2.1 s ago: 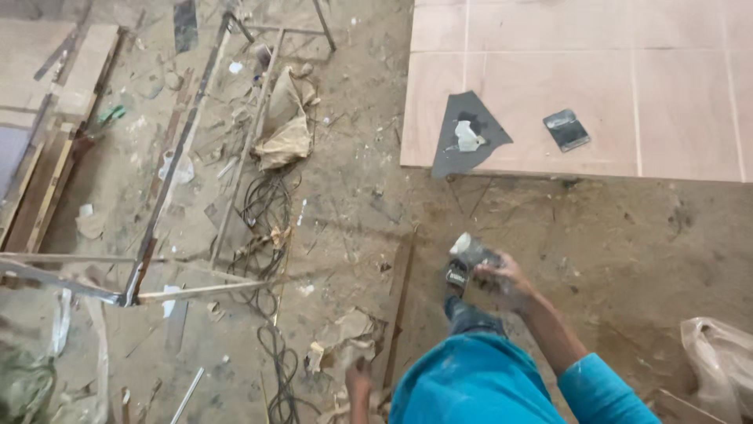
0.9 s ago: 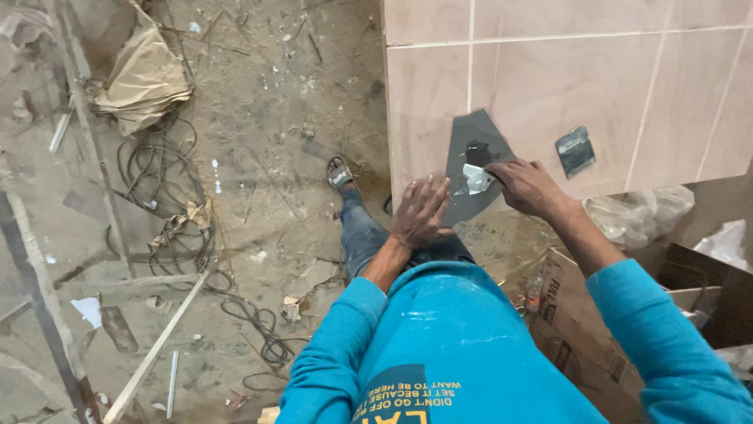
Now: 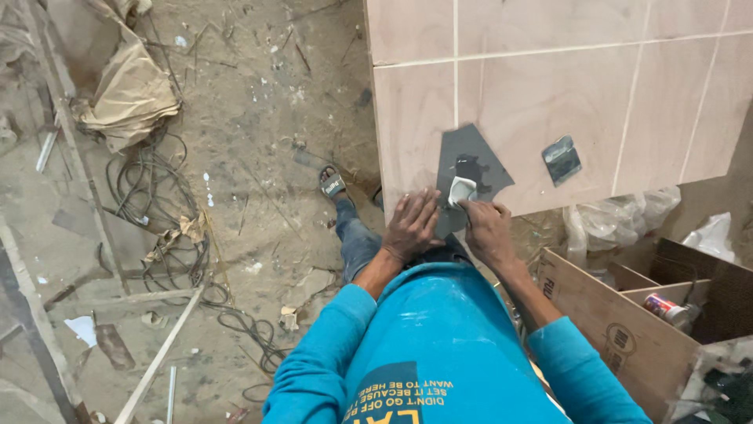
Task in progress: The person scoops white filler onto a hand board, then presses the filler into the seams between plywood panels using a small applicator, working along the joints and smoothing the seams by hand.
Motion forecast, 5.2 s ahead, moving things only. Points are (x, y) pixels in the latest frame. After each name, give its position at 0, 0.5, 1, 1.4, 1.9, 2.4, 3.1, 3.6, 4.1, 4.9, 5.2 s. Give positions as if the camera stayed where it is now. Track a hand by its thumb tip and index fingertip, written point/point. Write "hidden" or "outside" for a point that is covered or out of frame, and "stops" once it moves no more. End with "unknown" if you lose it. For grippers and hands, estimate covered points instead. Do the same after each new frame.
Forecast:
small metal putty scraper: (460, 200) (460, 196) (481, 198) (454, 197) (473, 203) (467, 203) (451, 209) (485, 202) (469, 197) (473, 194) (463, 212)
right hand: (469, 208)/(459, 185) (472, 197)/(462, 178) (474, 203)/(468, 183) (457, 208)/(443, 185) (471, 208)/(465, 188) (458, 206)/(457, 187) (455, 220)/(444, 194) (470, 209)/(465, 190) (450, 208)/(455, 191) (462, 201)/(460, 181) (464, 210)/(461, 187)

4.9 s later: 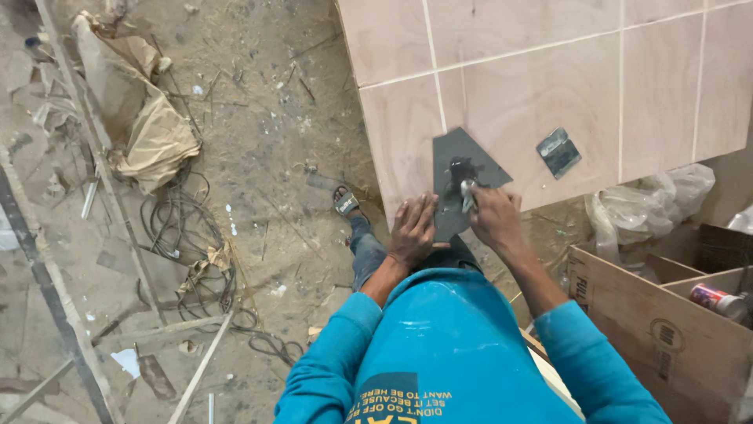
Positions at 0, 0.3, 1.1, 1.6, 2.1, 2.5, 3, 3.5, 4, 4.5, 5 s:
small metal putty scraper: (469, 196) (461, 213) (450, 221) (451, 203) (445, 217) (466, 198) (454, 210) (456, 196) (447, 208) (464, 196) (471, 199)
left hand: (449, 243)/(435, 206) (449, 237)/(435, 204) (448, 233)/(436, 204) (450, 238)/(434, 206) (441, 228)/(434, 210) (446, 243)/(431, 218) (444, 236)/(433, 212) (443, 235)/(434, 208) (439, 226)/(433, 209) (447, 241)/(432, 216) (448, 240)/(432, 211)
right hand: (460, 203)/(455, 184) (462, 211)/(456, 189) (444, 231)/(445, 211) (454, 211)/(434, 188) (444, 219)/(441, 200) (462, 207)/(455, 186) (448, 223)/(448, 201) (458, 201)/(443, 180) (447, 218)/(445, 196) (468, 210)/(454, 190) (465, 207)/(454, 185)

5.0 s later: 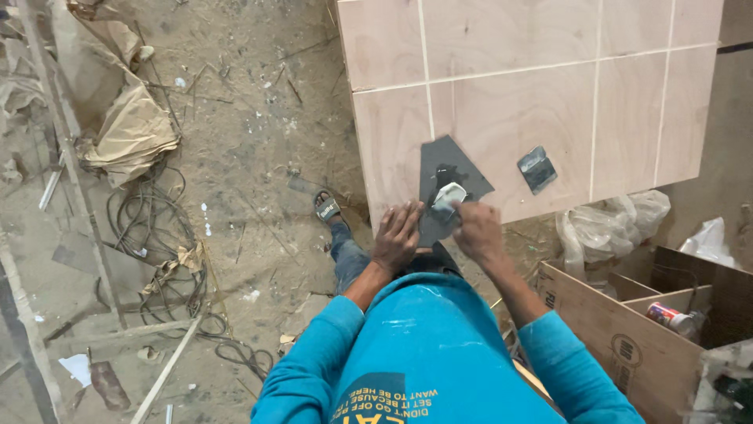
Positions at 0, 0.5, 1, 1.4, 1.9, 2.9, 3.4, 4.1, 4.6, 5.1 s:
dark grey angular hand board: (449, 186) (449, 188) (447, 189) (448, 188) (445, 189) (395, 190) outside outside outside outside
small metal putty scraper: (455, 208) (440, 205) (440, 215) (445, 216) (425, 227) (476, 166) outside outside outside outside
left hand: (430, 248)/(417, 219) (432, 247)/(419, 216) (434, 248)/(415, 220) (430, 242)/(418, 212) (429, 247)/(415, 213) (336, 180)/(336, 185) outside outside outside outside
right hand: (449, 216)/(440, 194) (439, 220)/(439, 196) (441, 219)/(436, 203) (431, 239)/(435, 218) (424, 237)/(425, 215) (482, 183)/(473, 155) outside outside outside outside

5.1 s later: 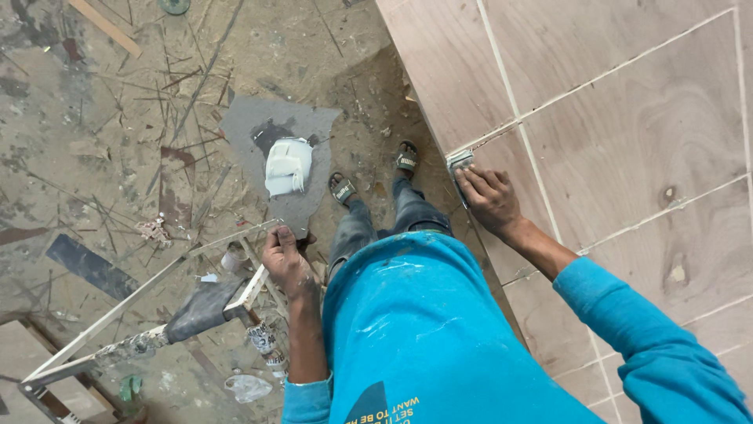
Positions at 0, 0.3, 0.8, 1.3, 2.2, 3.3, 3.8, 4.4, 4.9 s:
dark grey angular hand board: (284, 157) (290, 152) (294, 150) (300, 150) (312, 148) (325, 144) (323, 145) (329, 145) (332, 139)
small metal putty scraper: (461, 167) (466, 172) (472, 171) (465, 192) (478, 158) (496, 153) (497, 151) (506, 152) (506, 143)
left hand: (283, 228)/(293, 226) (285, 222)/(297, 221) (289, 220)/(301, 220) (294, 221)/(306, 220) (306, 216)/(316, 216) (318, 213)/(327, 209) (315, 214)/(324, 208) (320, 211)/(330, 210) (320, 205)/(331, 203)
right hand: (465, 188)/(458, 171) (475, 197)/(468, 185) (484, 184)/(471, 172) (480, 195)/(465, 183) (492, 168)/(479, 157) (508, 161)/(493, 150) (506, 160)/(493, 151) (518, 158)/(504, 149) (520, 154)/(505, 143)

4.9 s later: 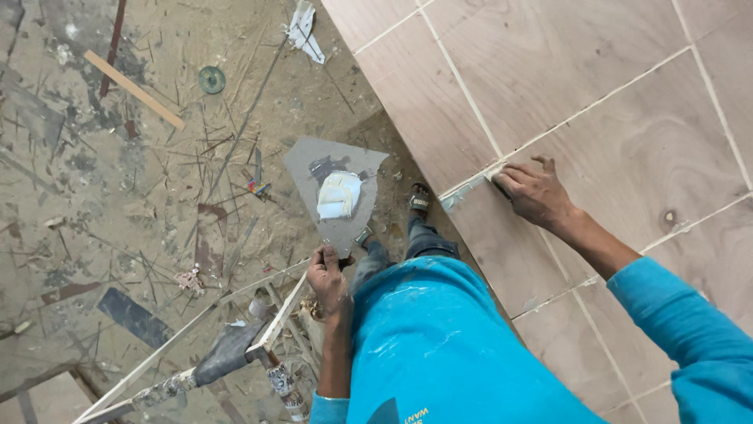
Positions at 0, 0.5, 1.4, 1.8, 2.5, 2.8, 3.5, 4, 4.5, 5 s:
dark grey angular hand board: (337, 188) (344, 184) (403, 131) (398, 70) (435, 28) (443, 25) stops
small metal putty scraper: (498, 180) (499, 183) (524, 184) (501, 182) (515, 178) (505, 180) (505, 180) (510, 181) (512, 185) (506, 183)
left hand: (328, 247)/(339, 246) (333, 243)/(342, 242) (368, 196)/(373, 201) (341, 127)/(345, 137) (390, 78)/(393, 92) (401, 72)/(405, 84) stops
right hand: (512, 189)/(497, 181) (514, 191)/(498, 182) (523, 190)/(523, 179) (491, 196)/(494, 179) (524, 189)/(522, 168) (508, 192)/(506, 169) (508, 197)/(507, 174) (504, 197)/(504, 174) (514, 192)/(516, 174) (513, 199)/(509, 173)

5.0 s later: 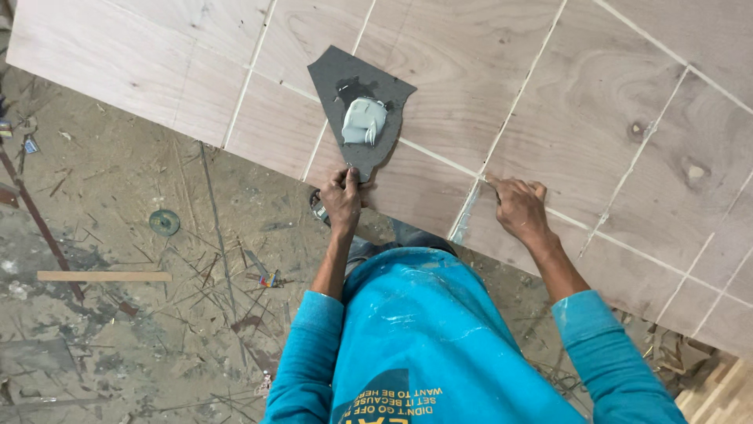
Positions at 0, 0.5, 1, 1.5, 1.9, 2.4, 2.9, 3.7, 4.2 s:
small metal putty scraper: (489, 186) (487, 183) (488, 182) (487, 192) (504, 185) (495, 168) (491, 160) (500, 164) (496, 168)
left hand: (353, 162)/(356, 166) (353, 162)/(354, 166) (354, 163)/(357, 167) (355, 162)/(358, 166) (357, 190)/(356, 190) (390, 326)/(396, 327) (404, 318)/(406, 316) (400, 315)/(403, 310) (409, 325)/(412, 322)
right hand: (504, 196)/(487, 176) (500, 192)/(485, 174) (500, 194)/(488, 173) (503, 198)/(480, 181) (521, 190)/(498, 174) (499, 170)/(482, 167) (500, 157)/(482, 158) (503, 169)/(482, 170) (502, 166)/(482, 168)

